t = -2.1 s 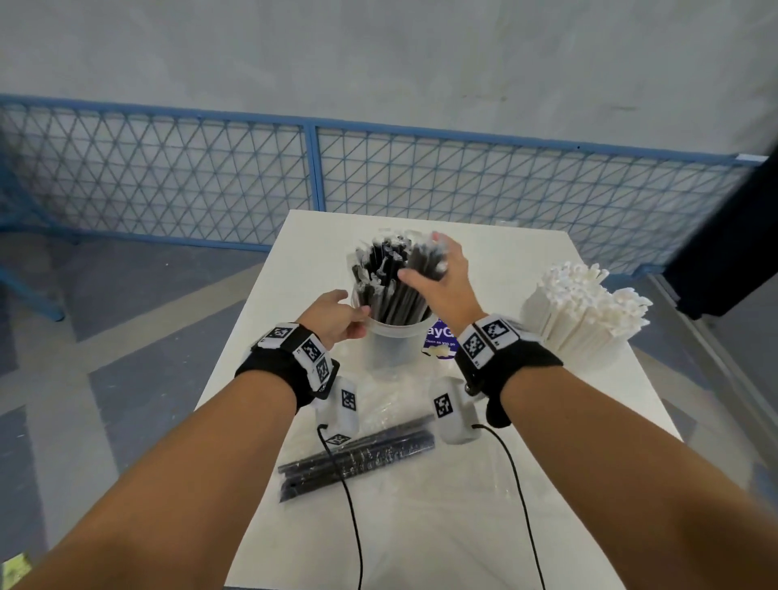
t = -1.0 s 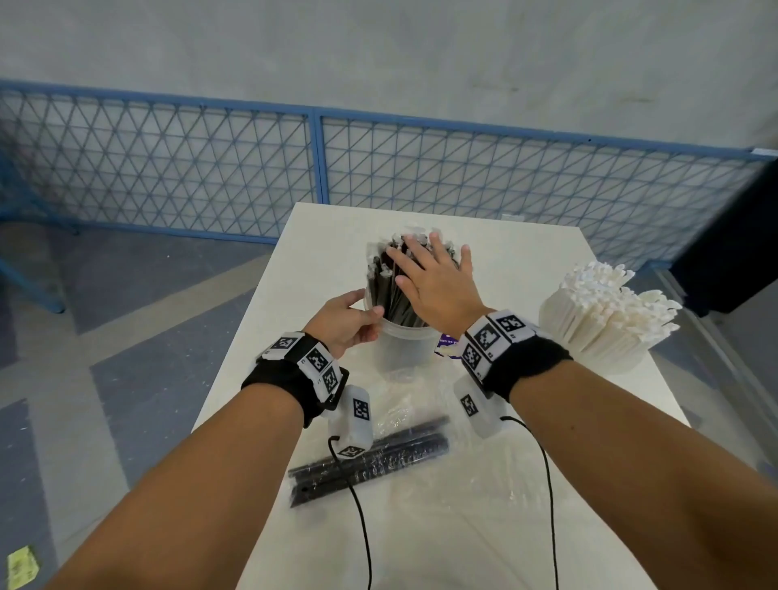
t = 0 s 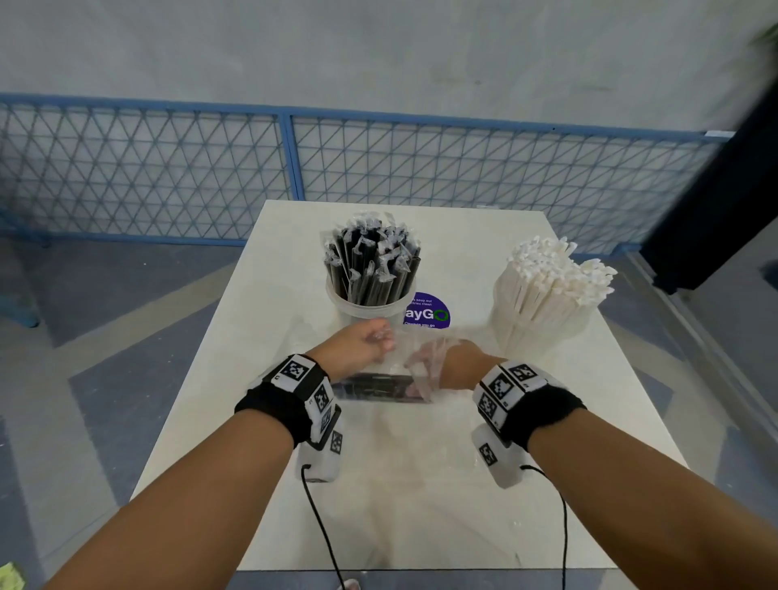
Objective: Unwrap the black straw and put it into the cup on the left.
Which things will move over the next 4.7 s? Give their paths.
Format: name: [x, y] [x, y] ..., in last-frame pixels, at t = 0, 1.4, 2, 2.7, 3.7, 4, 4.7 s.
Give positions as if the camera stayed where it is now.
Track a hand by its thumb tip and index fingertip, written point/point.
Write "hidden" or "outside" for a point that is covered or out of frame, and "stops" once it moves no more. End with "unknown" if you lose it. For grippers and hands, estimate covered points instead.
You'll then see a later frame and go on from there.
bundle of black straws: [374, 388] [414, 338] [448, 313] [458, 212] hidden hidden hidden
clear plastic wrapper: [389, 369] [406, 354] [419, 383] [389, 432] stops
left hand: [394, 340]/[400, 333] [381, 389]/[371, 372] [390, 420]/[386, 403] [331, 284]/[326, 275] [343, 293]/[343, 286] stops
right hand: [411, 391]/[410, 366] [443, 331]/[434, 314] [451, 264]/[458, 264] [481, 164]/[480, 166] [350, 223]/[341, 211] [349, 264]/[346, 243] [345, 245]/[383, 219]

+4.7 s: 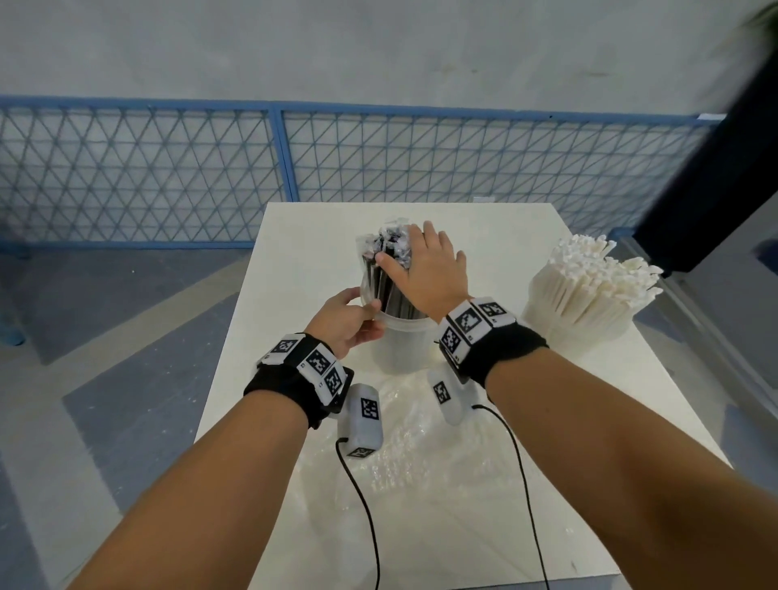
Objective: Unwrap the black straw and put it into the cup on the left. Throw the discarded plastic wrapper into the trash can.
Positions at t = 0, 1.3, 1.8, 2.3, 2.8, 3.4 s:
clear plastic wrapper: [416, 448] [517, 449] [527, 455] [548, 404] [490, 329] [479, 396]
left hand: [379, 302]/[371, 293] [499, 436]/[498, 431] [512, 439]/[502, 399] [523, 402]/[532, 394] [459, 333]/[467, 314] [480, 405]/[451, 370]
right hand: [379, 254]/[414, 223] [606, 474]/[608, 450] [641, 479]/[618, 461] [613, 503]/[568, 457] [537, 364]/[529, 303] [547, 357]/[513, 335]

